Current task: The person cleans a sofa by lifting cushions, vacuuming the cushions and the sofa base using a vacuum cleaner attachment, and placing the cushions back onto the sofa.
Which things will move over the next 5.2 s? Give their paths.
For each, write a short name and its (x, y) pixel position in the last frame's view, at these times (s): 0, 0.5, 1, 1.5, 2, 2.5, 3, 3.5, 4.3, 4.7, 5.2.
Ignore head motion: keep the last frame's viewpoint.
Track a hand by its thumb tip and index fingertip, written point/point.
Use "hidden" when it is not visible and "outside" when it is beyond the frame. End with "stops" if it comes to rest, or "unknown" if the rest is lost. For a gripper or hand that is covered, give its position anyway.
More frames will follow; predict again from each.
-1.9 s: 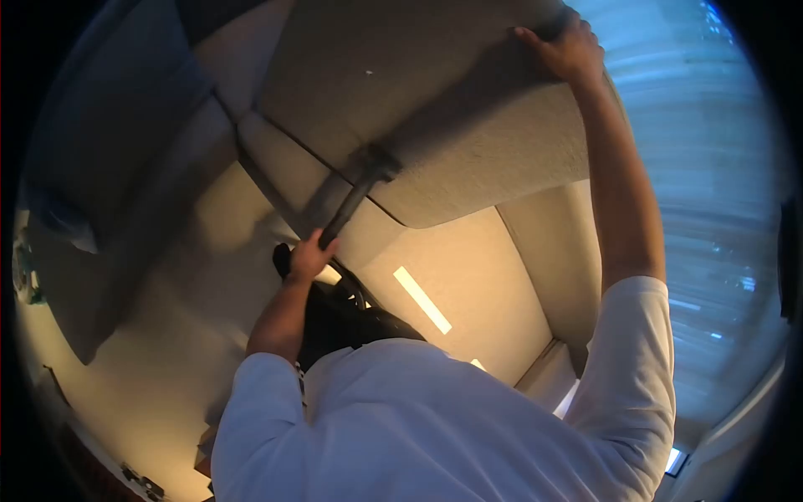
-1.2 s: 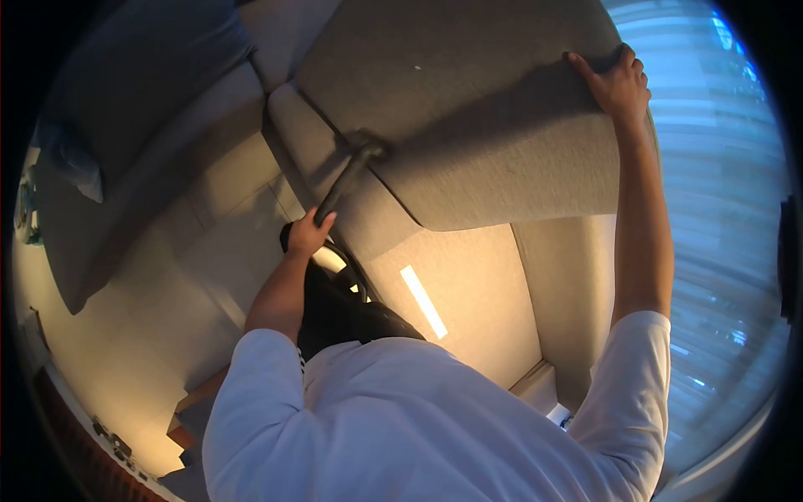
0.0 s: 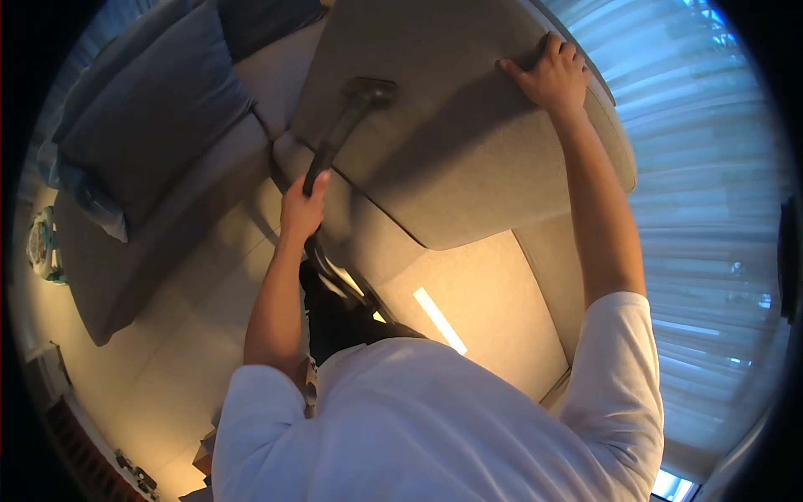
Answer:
vacuum wand with upholstery nozzle: (344, 128) (348, 148) (334, 135) (311, 118) (323, 82) (324, 89) (393, 14) outside (431, 159) (452, 128) (427, 82)
large grey seat cushion: (452, 125) (452, 126) (458, 127) (465, 124) (484, 116) (479, 112) (496, 80) (509, 105) (496, 95) (488, 92) (460, 100)
small white scrap: (389, 103) (389, 103) (389, 103) (389, 103) (377, 114) (403, 106) (444, 95) (517, 83) (527, 55) hidden hidden
left hand: (327, 174)/(323, 187) (339, 187)/(324, 188) (331, 176)/(319, 180) (328, 168)/(322, 180) (382, 114)/(369, 117) (383, 128)/(369, 129) (474, 97)/(451, 87) (495, 87)/(472, 77) (375, 285)/(385, 270) (406, 210)/(394, 192) (392, 145)/(373, 143)
right hand: (506, 63)/(556, 38) (505, 63)/(556, 36) (508, 67)/(558, 39) (510, 64)/(558, 43) (510, 70)/(560, 40) (513, 63)/(560, 41) (498, 90)/(498, 71) (504, 88)/(504, 79) (521, 55)/(515, 57) (530, 63)/(519, 58) (534, 17)/(539, 17)

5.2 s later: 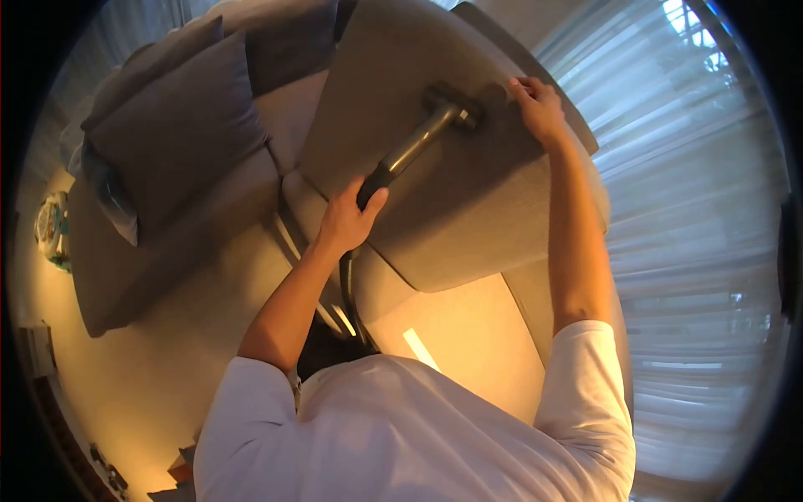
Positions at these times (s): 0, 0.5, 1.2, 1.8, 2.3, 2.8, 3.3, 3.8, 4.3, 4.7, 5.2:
vacuum wand with upholstery nozzle: (417, 142) (392, 144) (322, 240) (333, 201) (351, 125) (351, 172) (387, 96) (331, 181) (341, 35) (308, 64) (299, 197)
large grey seat cushion: (445, 157) (442, 169) (419, 167) (411, 159) (408, 136) (424, 154) (421, 139) (414, 118) (417, 110) (405, 116) (389, 130)
left hand: (385, 193)/(371, 190) (378, 201)/(365, 188) (316, 268)/(307, 260) (318, 235)/(314, 226) (327, 173)/(320, 163) (334, 207)/(324, 194) (366, 143)/(353, 130) (314, 211)/(304, 201) (323, 73)/(316, 77) (291, 100)/(286, 103) (295, 216)/(289, 216)
right hand: (509, 82)/(516, 80) (494, 87)/(526, 77) (480, 67)/(512, 51) (484, 68)/(514, 56) (472, 67)/(500, 53) (475, 57)/(509, 54) (460, 44)/(493, 43) (440, 39)/(474, 34) (427, 29)/(448, 16) (424, 31)/(443, 16) (421, 29)/(443, 23)

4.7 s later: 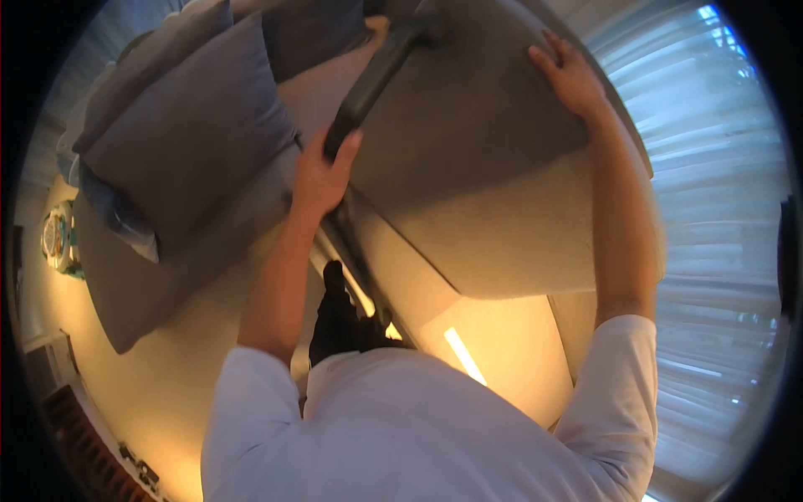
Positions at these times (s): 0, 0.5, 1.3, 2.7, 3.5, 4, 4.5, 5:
vacuum wand with upholstery nozzle: (374, 79) (344, 213) (347, 207) (418, 77) (298, 176) (311, 180) (432, 246) (466, 260)
large grey seat cushion: (496, 157) (476, 172) (481, 180) (505, 177) (516, 118) (592, 280) (614, 431) outside
left hand: (358, 138)/(343, 131) (345, 237)/(335, 233) (359, 226)/(356, 232) (398, 140)/(368, 122) (292, 209)/(288, 212) (313, 205)/(307, 211) (415, 273)/(401, 256) (464, 250)/(442, 231)
right hand: (532, 53)/(548, 31) (535, 55)/(553, 44) (536, 48)/(560, 42) (524, 78)/(548, 40) (517, 106)/(569, 77) (620, 301)/(631, 340) outside unknown

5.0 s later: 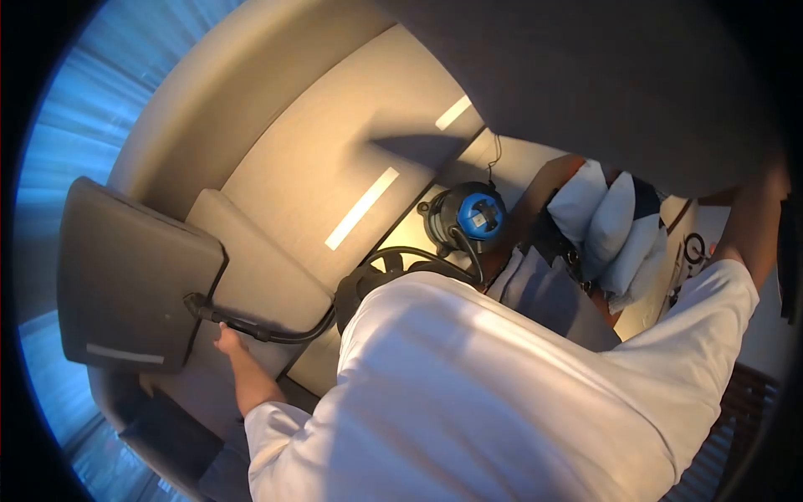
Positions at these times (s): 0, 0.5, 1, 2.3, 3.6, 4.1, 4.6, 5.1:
vacuum wand with upholstery nozzle: (223, 318) (244, 309) stops
large grey seat cushion: (590, 82) (514, 83) (275, 192) hidden (431, 88) (438, 71) stops
left hand: (219, 322)/(218, 336) (289, 220)/(281, 211) (182, 305)/(188, 271) unknown

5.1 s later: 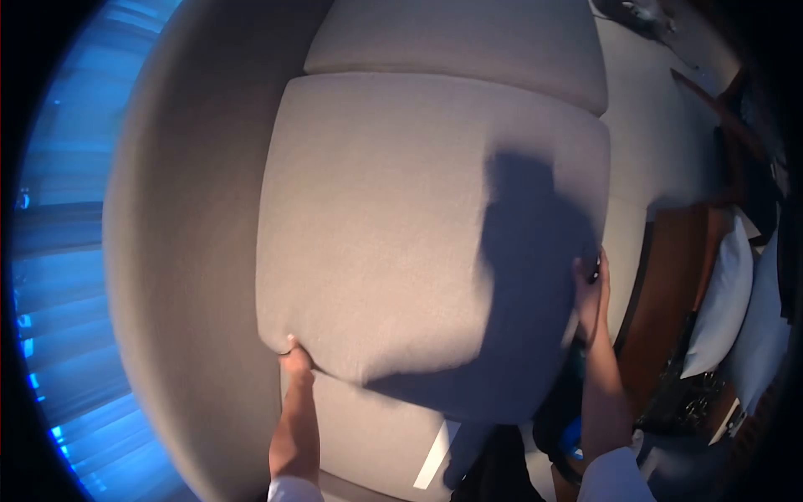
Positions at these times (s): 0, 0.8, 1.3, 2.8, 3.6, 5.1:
large grey seat cushion: (429, 241) (430, 223) (422, 255) (413, 259) stops
left hand: (295, 339)/(277, 342) (347, 116)/(319, 106) (371, 173)/(341, 154) (347, 394)/(334, 380) outside outside

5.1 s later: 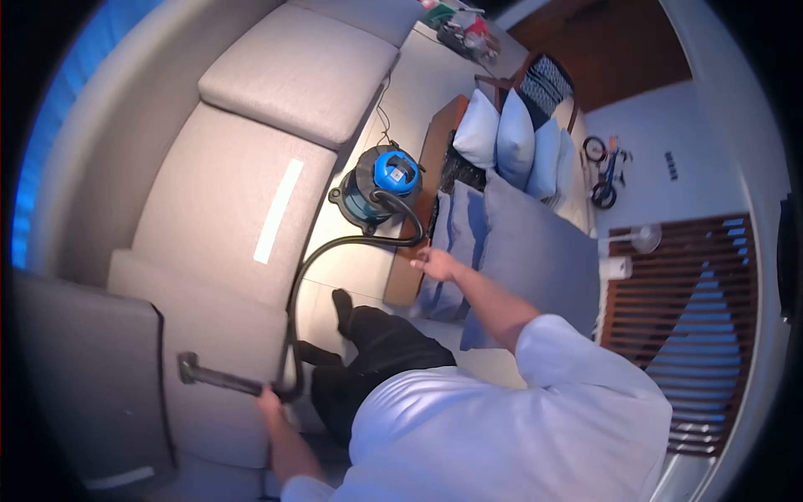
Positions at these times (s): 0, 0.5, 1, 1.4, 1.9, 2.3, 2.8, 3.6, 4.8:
vacuum wand with upholstery nozzle: (226, 380) (221, 458) (221, 491) outside outside outside outside outside outside
grey cushion with white strip: (94, 383) (94, 383) (94, 383) (94, 383) (94, 383) (94, 383) (94, 383) (84, 414) (141, 468)
blue and black vacuum canister: (383, 182) (386, 176) (376, 202) (369, 223) (347, 263) (332, 292) hidden hidden hidden
left hand: (266, 384)/(265, 387) (303, 445)/(291, 445) unknown
right hand: (410, 262)/(420, 253) (396, 166)/(411, 158) unknown

